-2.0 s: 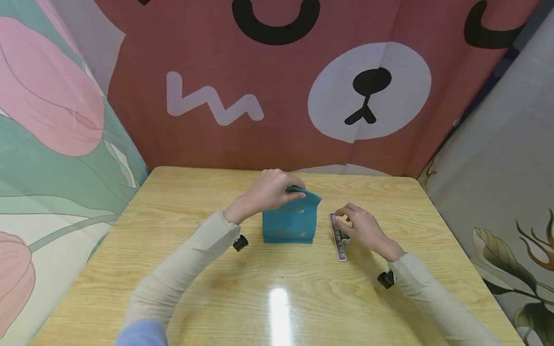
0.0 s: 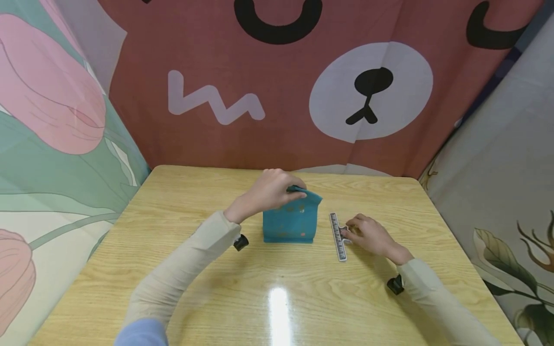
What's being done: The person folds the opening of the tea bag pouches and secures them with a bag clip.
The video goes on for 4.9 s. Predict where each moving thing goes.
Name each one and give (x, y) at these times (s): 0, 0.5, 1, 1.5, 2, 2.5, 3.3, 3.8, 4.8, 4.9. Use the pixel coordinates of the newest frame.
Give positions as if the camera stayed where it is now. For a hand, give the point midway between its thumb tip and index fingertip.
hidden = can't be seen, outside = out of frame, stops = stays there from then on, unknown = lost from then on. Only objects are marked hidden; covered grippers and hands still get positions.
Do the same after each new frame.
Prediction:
silver metal bag clip: (339, 236) (339, 237) (339, 237) (342, 235) (344, 236) (345, 237) (347, 237) (346, 234) (346, 226) (346, 224)
right hand: (347, 230) (346, 233) (347, 232) (348, 230) (348, 227) (347, 228) (344, 226) (346, 224) (347, 218) (347, 217)

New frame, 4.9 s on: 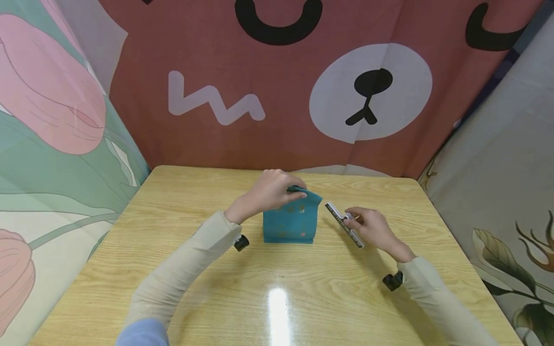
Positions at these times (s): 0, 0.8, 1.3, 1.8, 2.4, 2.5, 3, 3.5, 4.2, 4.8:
silver metal bag clip: (345, 224) (344, 221) (344, 219) (344, 217) (343, 214) (343, 214) (340, 213) (339, 212) (338, 210) (338, 207)
right hand: (347, 217) (349, 215) (349, 213) (350, 213) (350, 211) (350, 211) (348, 210) (347, 210) (347, 206) (349, 203)

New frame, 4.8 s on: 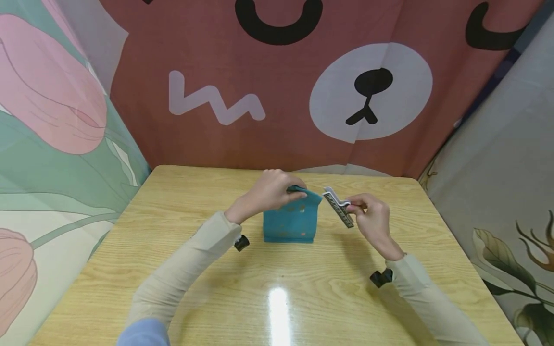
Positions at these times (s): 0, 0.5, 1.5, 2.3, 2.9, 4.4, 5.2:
silver metal bag clip: (338, 207) (338, 204) (334, 198) (328, 198) (326, 198) (317, 196) (314, 195)
right hand: (349, 203) (350, 200) (346, 195) (340, 195) (337, 194) (328, 191) (326, 188)

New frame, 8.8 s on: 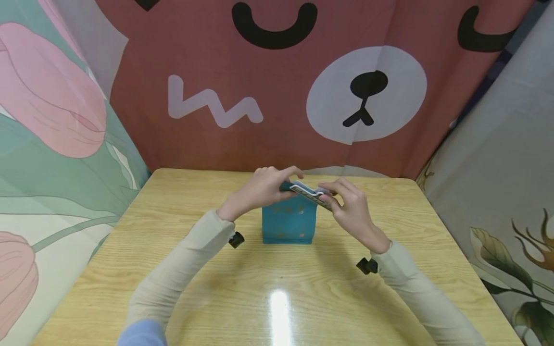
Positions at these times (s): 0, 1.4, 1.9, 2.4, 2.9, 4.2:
left hand: (302, 188) (304, 188) (304, 188) (304, 188) (300, 189) (282, 194)

